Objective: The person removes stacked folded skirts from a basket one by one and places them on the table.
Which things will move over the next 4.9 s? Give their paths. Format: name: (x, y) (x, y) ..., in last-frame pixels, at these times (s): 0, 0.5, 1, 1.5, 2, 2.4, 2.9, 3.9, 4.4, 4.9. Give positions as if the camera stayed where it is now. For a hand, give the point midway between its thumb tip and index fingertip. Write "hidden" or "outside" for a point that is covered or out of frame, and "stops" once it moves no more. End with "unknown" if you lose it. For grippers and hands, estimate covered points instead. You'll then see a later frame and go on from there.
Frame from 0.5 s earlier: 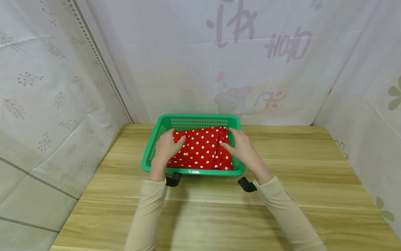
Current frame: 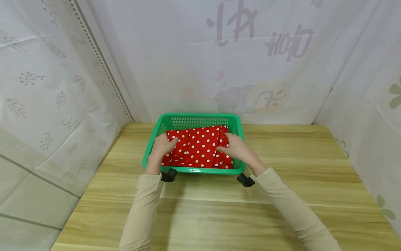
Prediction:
red polka-dot skirt: (199, 148) (199, 148) (198, 148) (198, 148) (198, 148) (197, 147) (197, 147) (197, 142) (199, 138) (207, 134)
left hand: (169, 140) (164, 144) (164, 144) (165, 144) (166, 145) (166, 145) (165, 143) (165, 135) (165, 129) (170, 123)
right hand: (217, 141) (215, 141) (213, 140) (214, 143) (212, 143) (210, 144) (211, 141) (212, 136) (215, 132) (226, 129)

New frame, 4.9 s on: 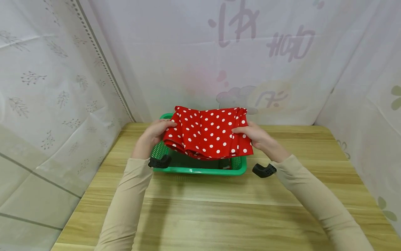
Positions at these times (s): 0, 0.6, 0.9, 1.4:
red polka-dot skirt: (209, 132) (224, 132) (232, 131) (244, 131)
left hand: (171, 123) (183, 120) (188, 119) (197, 119)
right hand: (228, 128) (246, 127) (255, 126) (268, 126)

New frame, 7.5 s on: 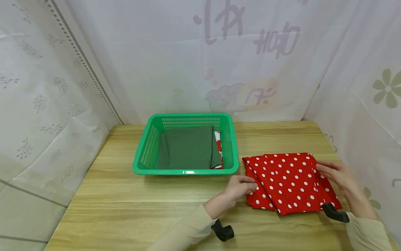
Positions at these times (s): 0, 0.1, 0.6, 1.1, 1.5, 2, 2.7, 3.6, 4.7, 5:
left hand: (252, 185) (252, 184) (250, 182) (239, 175) (226, 165) (208, 158) (188, 153) (168, 146) (155, 142) (155, 144)
right hand: (314, 164) (310, 162) (298, 157) (286, 154) (275, 150) (256, 147) (233, 146) (211, 143) (206, 137) (206, 136)

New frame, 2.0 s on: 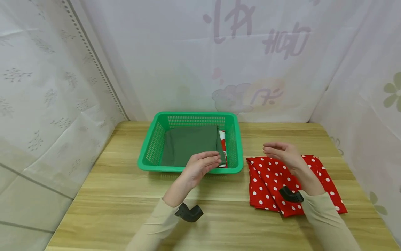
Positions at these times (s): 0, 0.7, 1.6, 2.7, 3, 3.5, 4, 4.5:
left hand: (213, 156) (193, 151) (173, 144) (160, 140) (160, 141) (159, 144) (161, 146) (164, 148)
right hand: (261, 148) (238, 146) (216, 142) (211, 136) stops

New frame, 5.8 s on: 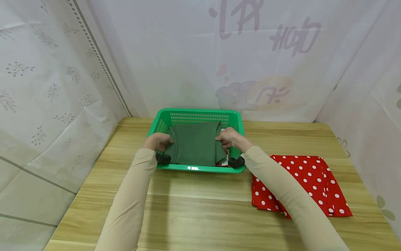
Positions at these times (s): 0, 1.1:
dark green folded skirt: (195, 144) (195, 135)
left hand: (167, 143) (166, 130)
right hand: (213, 138) (217, 124)

